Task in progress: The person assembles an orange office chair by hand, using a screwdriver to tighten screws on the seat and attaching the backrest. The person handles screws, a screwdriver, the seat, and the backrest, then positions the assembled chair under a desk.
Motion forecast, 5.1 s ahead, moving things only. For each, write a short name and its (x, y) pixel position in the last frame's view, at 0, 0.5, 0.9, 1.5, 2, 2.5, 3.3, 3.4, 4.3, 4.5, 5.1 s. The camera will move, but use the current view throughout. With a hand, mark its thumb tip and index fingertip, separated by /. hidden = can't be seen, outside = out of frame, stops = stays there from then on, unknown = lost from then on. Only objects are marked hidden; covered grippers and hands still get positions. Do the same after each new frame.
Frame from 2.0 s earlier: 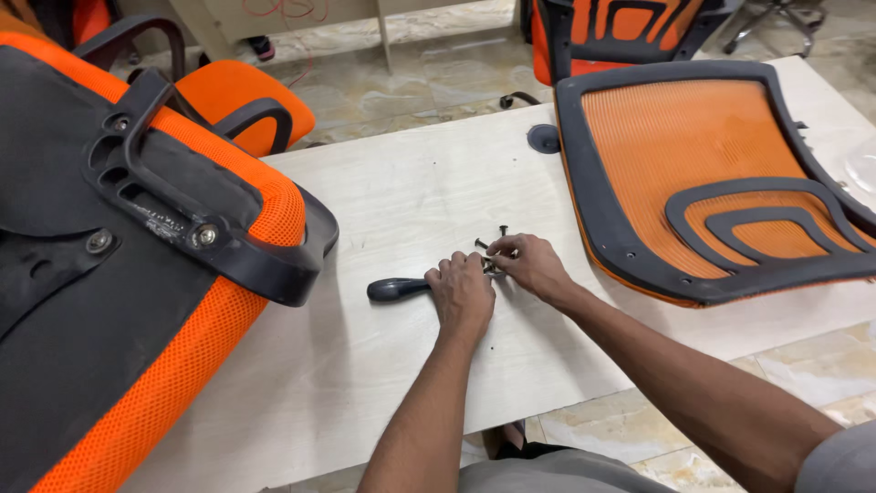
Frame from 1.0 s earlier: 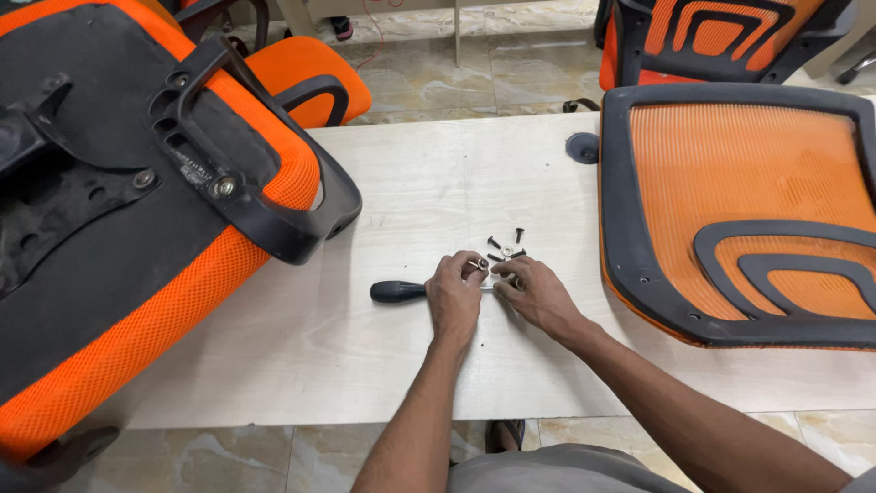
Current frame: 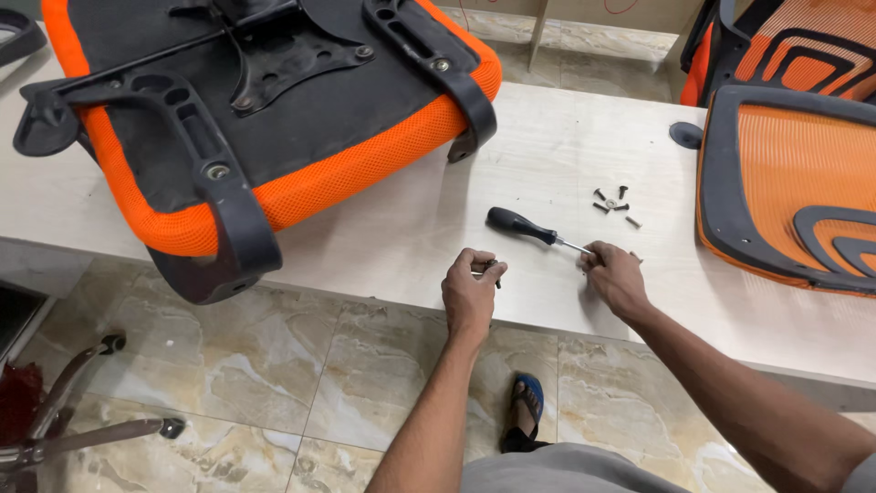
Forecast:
black-handled screwdriver: (545, 236) (604, 243) (575, 208) (575, 208) (575, 208) (575, 208) (558, 180) (556, 183) (600, 209) (600, 209) (567, 192)
long black screw: (497, 281) (511, 277) (532, 263) (564, 243) (590, 226) (587, 227) (598, 235) stops
small metal washer: hidden hidden hidden (584, 218) (601, 204) (601, 206) (657, 218) (657, 217) hidden hidden hidden
short brownish screw: (635, 256) (622, 237) stops
left hand: (503, 266)/(493, 261) (516, 259)/(509, 254) (575, 226)/(571, 223) (598, 217)/(589, 214) (593, 202)/(596, 202) (587, 194)/(590, 203) (609, 203)/(609, 203) (603, 204)/(604, 205) (573, 181)/(579, 178) (574, 170)/(575, 172) (550, 198)/(547, 195)
right hand: (590, 261)/(580, 264) (643, 268)/(644, 270) (588, 253)/(587, 235) (598, 222)/(594, 224) (598, 210)/(595, 206) (603, 206)/(598, 210) (649, 220)/(654, 219) (649, 218)/(655, 217) (612, 189)/(621, 197) (615, 175)/(619, 181) (568, 200)/(560, 201)

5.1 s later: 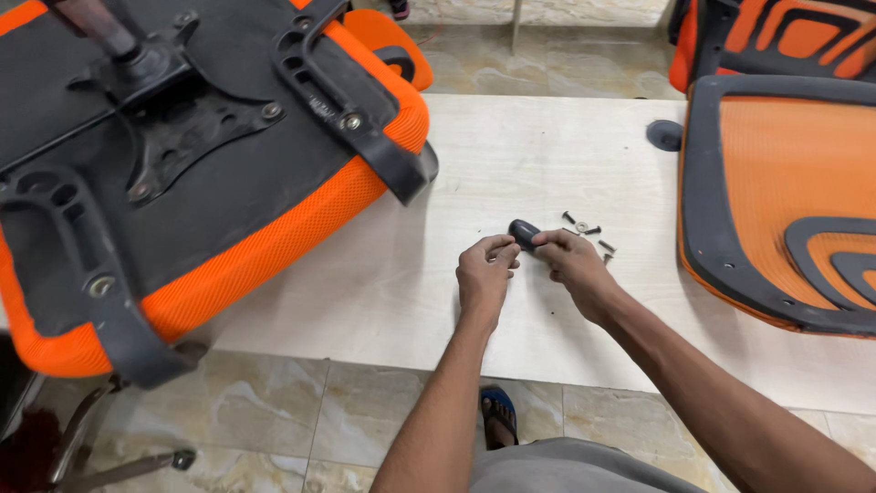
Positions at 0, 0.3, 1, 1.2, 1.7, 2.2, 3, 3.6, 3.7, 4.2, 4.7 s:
black-handled screwdriver: (534, 241) (536, 277) (536, 277) (536, 277) (536, 277) (524, 278) (370, 323) (179, 472) (179, 472) hidden hidden
dark mounting screw: hidden (469, 260) (431, 288) (432, 290) (412, 287) (409, 307) (275, 382) outside outside outside outside
small metal washer: hidden hidden (445, 278) (448, 278) (435, 277) hidden hidden hidden outside hidden hidden
left hand: (516, 247)/(514, 241) (470, 265)/(467, 257) (437, 294)/(436, 285) (440, 296)/(439, 287) (439, 281)/(432, 281) (434, 299)/(426, 301) (296, 371)/(293, 361) outside outside outside outside
right hand: (539, 245)/(532, 243) (516, 259)/(498, 252) (451, 282)/(451, 279) (456, 285)/(455, 276) (442, 282)/(440, 273) (522, 290)/(543, 264) (408, 310)/(402, 275) outside outside outside outside

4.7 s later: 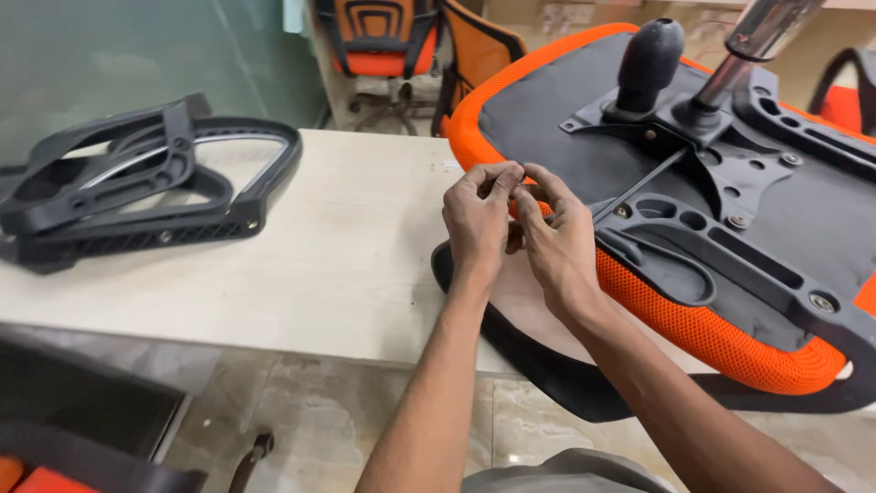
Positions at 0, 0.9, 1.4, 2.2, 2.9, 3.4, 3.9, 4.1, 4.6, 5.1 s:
dark mounting screw: (517, 185) (601, 86) (581, 93) (578, 93) hidden hidden hidden hidden hidden (579, 87)
left hand: (515, 168)/(517, 171) (589, 82)/(595, 74) (569, 86)/(571, 86) (567, 81)/(570, 82) (565, 79)/(568, 80) (564, 77)/(568, 76) (565, 70)/(567, 74) stops
right hand: (520, 194)/(519, 172) (605, 85)/(611, 85) (588, 94)/(592, 89) (584, 87)/(597, 89) (577, 90)/(593, 81) (576, 90)/(590, 91) (595, 105)/(579, 85) (595, 102)/(583, 83) (578, 92)/(594, 95) (582, 87)/(589, 80)

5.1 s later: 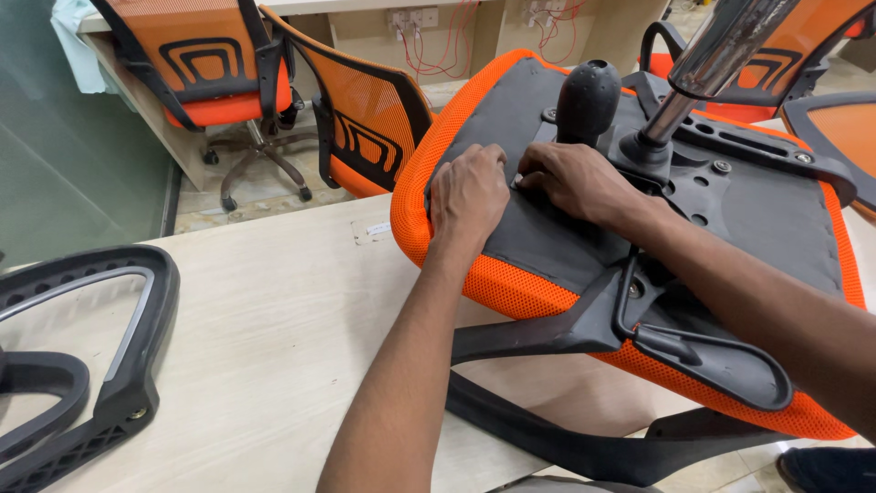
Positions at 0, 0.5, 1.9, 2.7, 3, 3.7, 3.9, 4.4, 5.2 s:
right hand: (522, 180)/(526, 169) (511, 179)/(532, 171) (507, 188)/(510, 165) (509, 188)/(509, 174) (505, 193)/(513, 168) (506, 192)/(511, 168) (508, 188)/(530, 178) (506, 188)/(514, 174) (503, 185)/(519, 177)

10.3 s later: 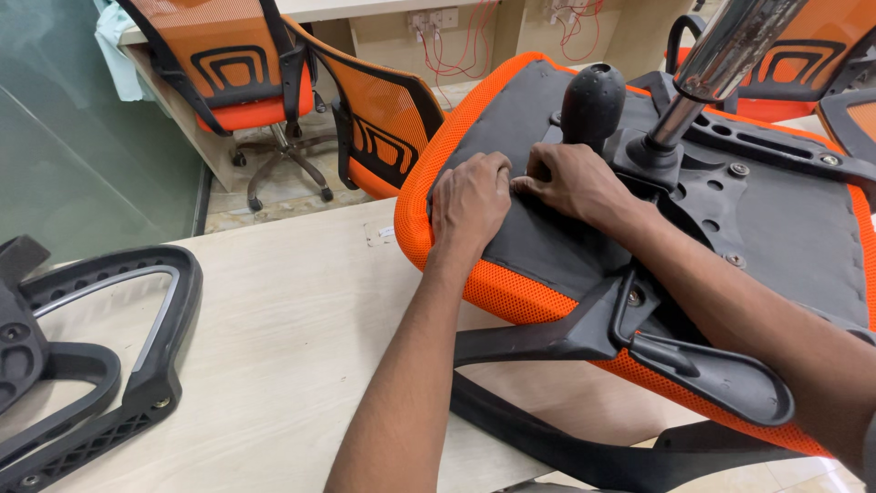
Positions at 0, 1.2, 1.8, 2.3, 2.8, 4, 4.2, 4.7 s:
orange chair seat with armrests: (646, 229) (646, 229) (646, 229) (646, 229) (646, 229) (650, 236) (654, 239) (679, 231)
left hand: (505, 168)/(502, 170) (502, 169)/(500, 170) (502, 168)/(501, 170) (503, 168)/(500, 171) (502, 168)/(500, 171) (504, 171)/(501, 172) (510, 180)/(506, 178) (534, 225)/(527, 211)
right hand: (521, 186)/(542, 180) (516, 187)/(534, 177) (520, 189)/(531, 180) (517, 187)/(542, 181) (516, 188)/(525, 174) (525, 190)/(524, 178) (525, 194)/(528, 182) (540, 183)/(549, 173)

